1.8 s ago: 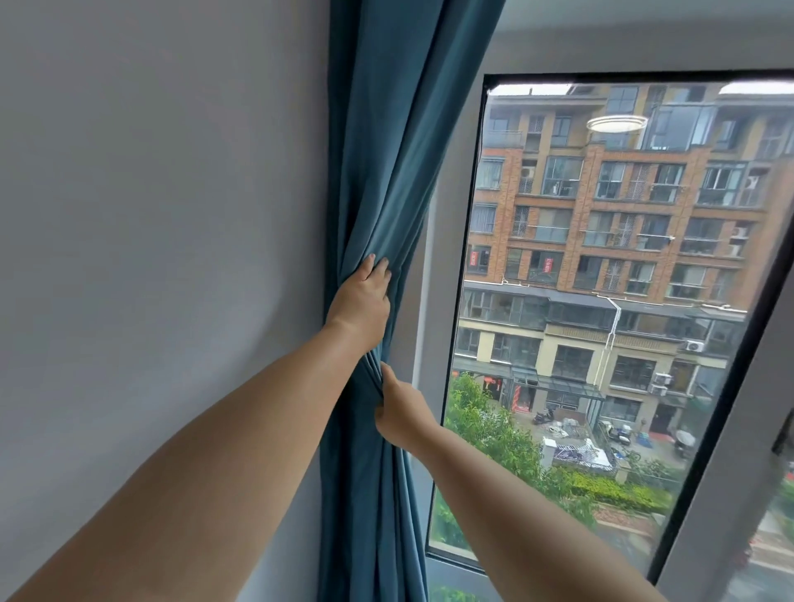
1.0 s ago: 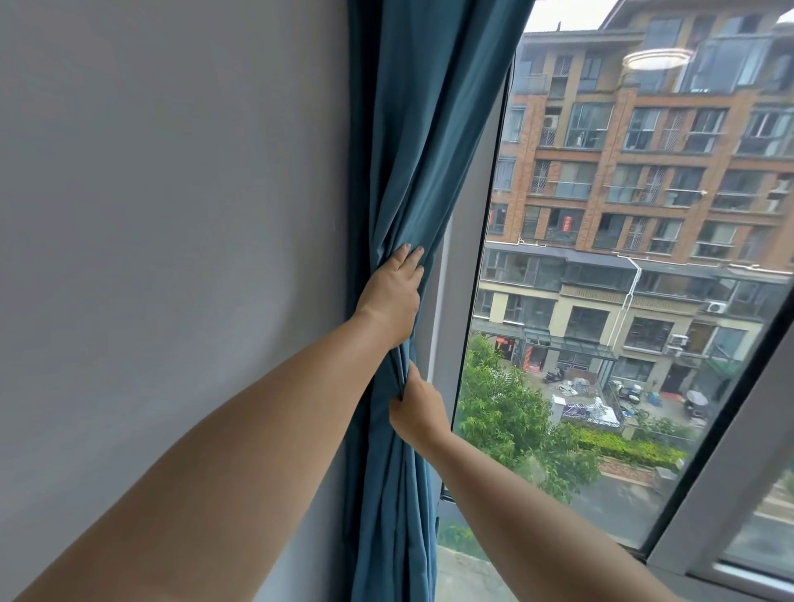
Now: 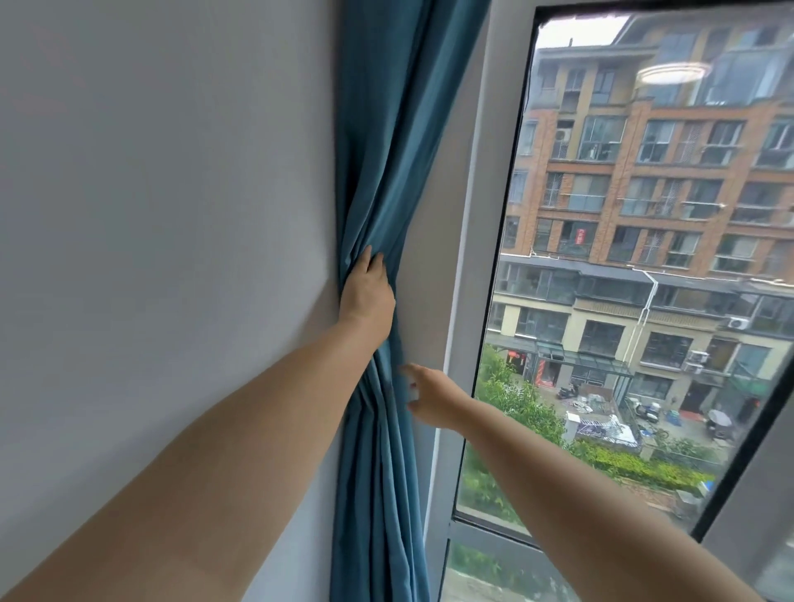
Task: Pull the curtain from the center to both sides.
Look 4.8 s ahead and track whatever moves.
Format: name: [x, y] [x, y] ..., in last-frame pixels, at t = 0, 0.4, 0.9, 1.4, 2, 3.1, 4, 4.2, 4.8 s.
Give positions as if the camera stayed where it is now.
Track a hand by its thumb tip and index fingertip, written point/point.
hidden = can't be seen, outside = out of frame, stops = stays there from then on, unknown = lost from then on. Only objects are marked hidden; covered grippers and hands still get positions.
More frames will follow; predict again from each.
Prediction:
teal curtain: [375, 248] [381, 176] [400, 3] outside outside outside outside outside [447, 140]
left hand: [384, 305]/[384, 270] [398, 226]/[408, 180] [427, 69]/outside outside outside outside [420, 79]/[414, 2] [438, 112]/[439, 38] [525, 204]/[544, 147]
right hand: [413, 403]/[399, 365] [468, 275]/[440, 259] [525, 29]/[493, 27] outside outside outside outside outside [662, 79]/[626, 73]

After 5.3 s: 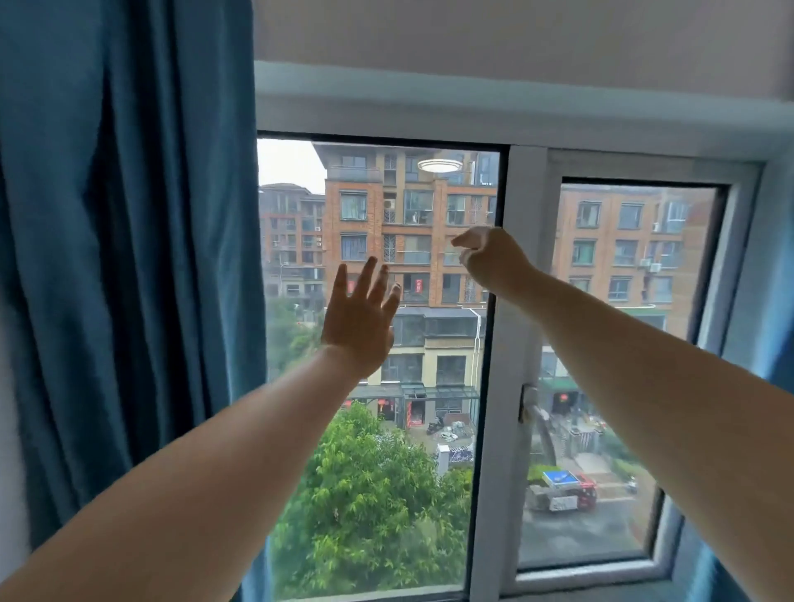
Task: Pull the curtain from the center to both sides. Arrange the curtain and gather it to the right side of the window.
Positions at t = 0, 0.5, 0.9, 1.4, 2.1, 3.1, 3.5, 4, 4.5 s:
teal curtain: [782, 366] [782, 366] [782, 366] [782, 366] outside outside outside outside outside
left hand: [401, 320]/[402, 275] [629, 358]/[622, 309] [718, 365]/[708, 324] outside outside outside outside outside outside
right hand: [469, 253]/[453, 240] [716, 314]/[682, 299] outside outside outside outside outside outside outside

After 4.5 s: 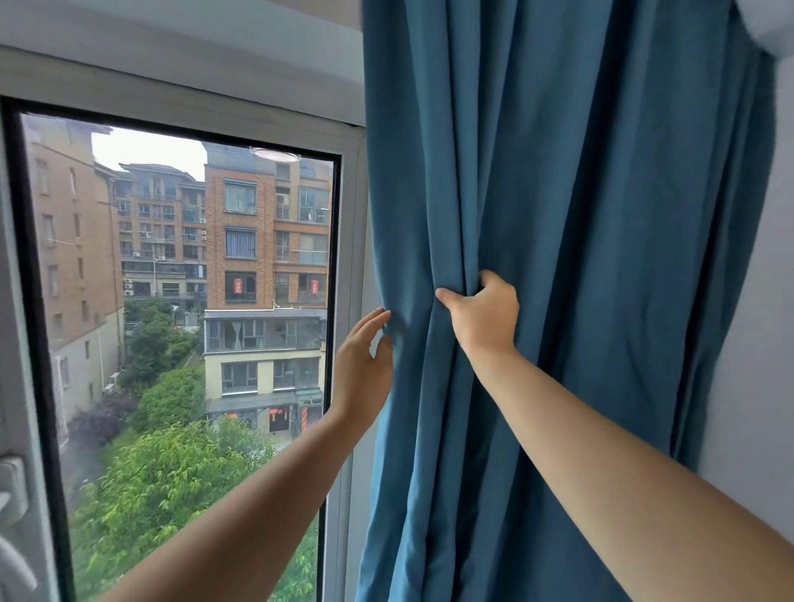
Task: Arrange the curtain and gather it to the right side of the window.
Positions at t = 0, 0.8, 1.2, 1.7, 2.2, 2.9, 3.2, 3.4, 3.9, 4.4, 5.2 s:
teal curtain: [552, 298] [598, 292] [599, 284] [606, 277] [587, 258] [586, 266] [599, 256] [614, 249] [640, 244] [657, 253] [648, 277]
left hand: [381, 338]/[390, 310] [413, 334]/[431, 305] [461, 253]/[465, 233] [503, 225]/[468, 180] [459, 226]/[454, 235] [525, 221]/[491, 244] [489, 232]/[484, 236] [499, 232]/[494, 241] [560, 236]/[562, 247] [596, 255]/[591, 260] [592, 318]/[582, 318]
right hand: [442, 288]/[457, 287] [522, 288]/[526, 292] [501, 310]/[513, 302] [493, 328]/[490, 297] [542, 276]/[547, 283] [519, 324]/[485, 290] [557, 288]/[527, 270] [592, 246]/[613, 216] [643, 252]/[631, 230] [665, 245]/[655, 259] [587, 254]/[592, 249]

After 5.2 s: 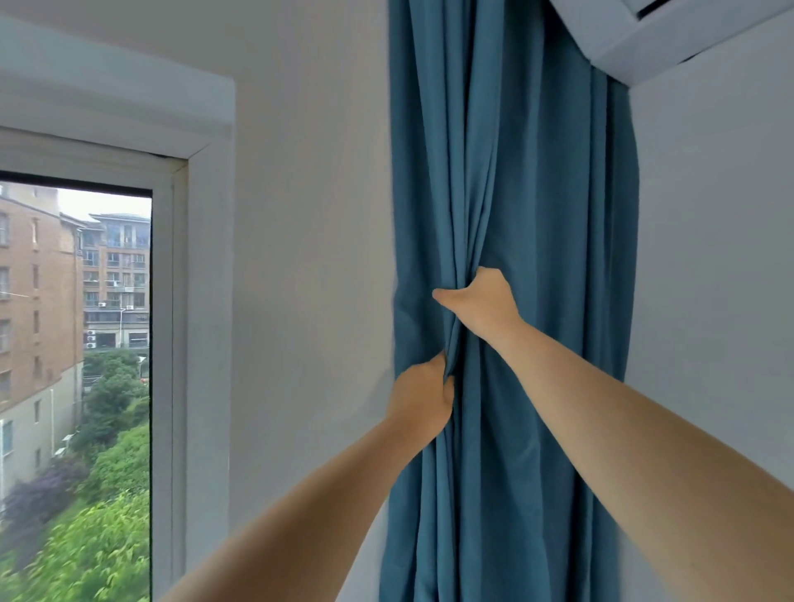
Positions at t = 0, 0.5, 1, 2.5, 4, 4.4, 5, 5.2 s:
teal curtain: [509, 317] [506, 312] [521, 296] [553, 284] [564, 212] [571, 203] [577, 172] [581, 170]
left hand: [450, 368]/[445, 368] [432, 351]/[413, 308] [477, 361]/[455, 306] [490, 315]/[493, 276] [561, 143]/[572, 110] [550, 137]/[574, 100] [574, 95]/[570, 49] [586, 98]/[584, 57]
right hand: [434, 293]/[446, 286] [464, 289]/[472, 281] [484, 284]/[541, 234] [545, 283]/[551, 238] [569, 243]/[581, 233] [565, 230]/[554, 200] [554, 220]/[540, 185] [560, 218]/[548, 181]

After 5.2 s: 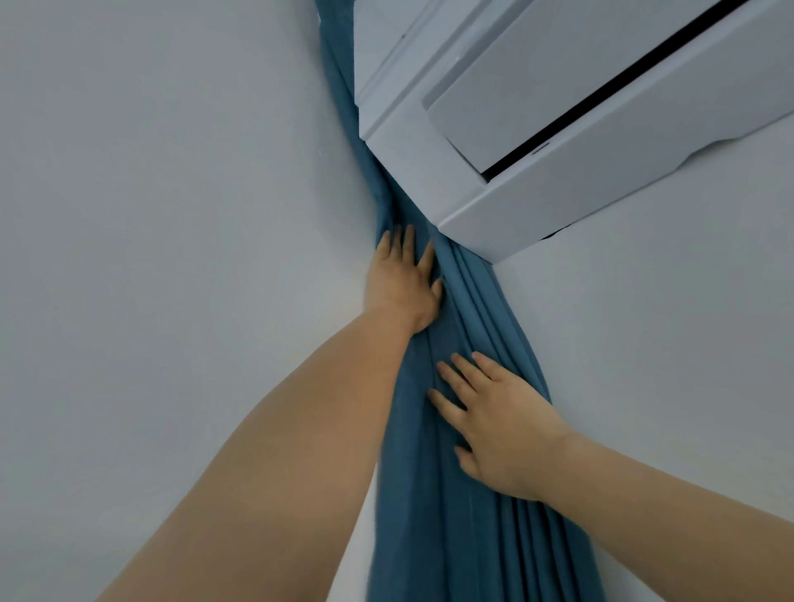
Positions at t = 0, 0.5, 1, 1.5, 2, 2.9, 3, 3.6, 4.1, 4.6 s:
teal curtain: [457, 360] [463, 372] [468, 512] outside outside outside outside outside hidden hidden
left hand: [445, 272]/[435, 229] [438, 300]/[438, 251] [405, 447]/[454, 379] [435, 588]/[480, 520] outside outside outside outside unknown
right hand: [438, 439]/[413, 376] [455, 466]/[431, 395] outside outside outside outside outside unknown

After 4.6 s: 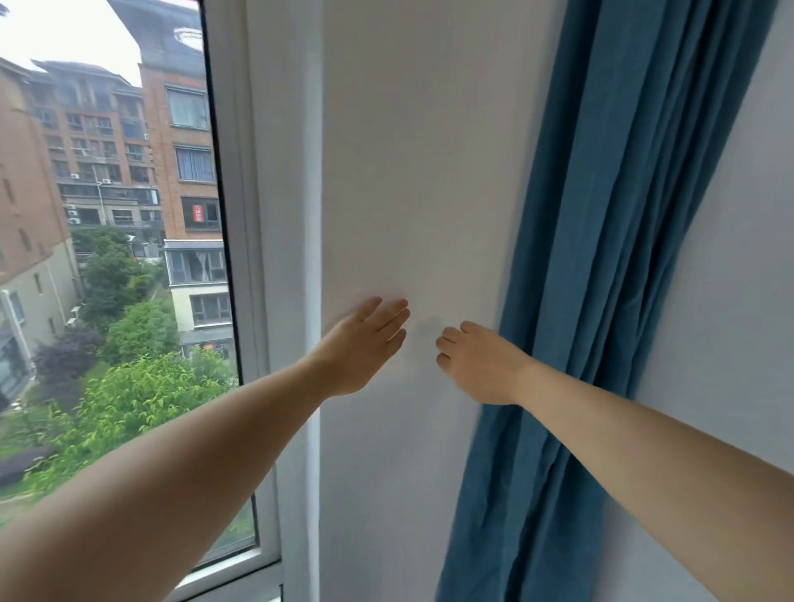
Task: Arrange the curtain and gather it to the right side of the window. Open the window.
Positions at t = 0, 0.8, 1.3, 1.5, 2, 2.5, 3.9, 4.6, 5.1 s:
white-framed casement window: [118, 292] [118, 292] [118, 292] [118, 292] [109, 326] [107, 316] [135, 293] [159, 272] [168, 272]
left hand: [372, 355]/[398, 328] [69, 417]/[97, 360] outside outside outside outside outside outside [10, 292]/outside
right hand: [461, 361]/[458, 358] [241, 395]/[227, 390] outside outside outside outside outside [30, 312]/outside [43, 292]/[2, 193]

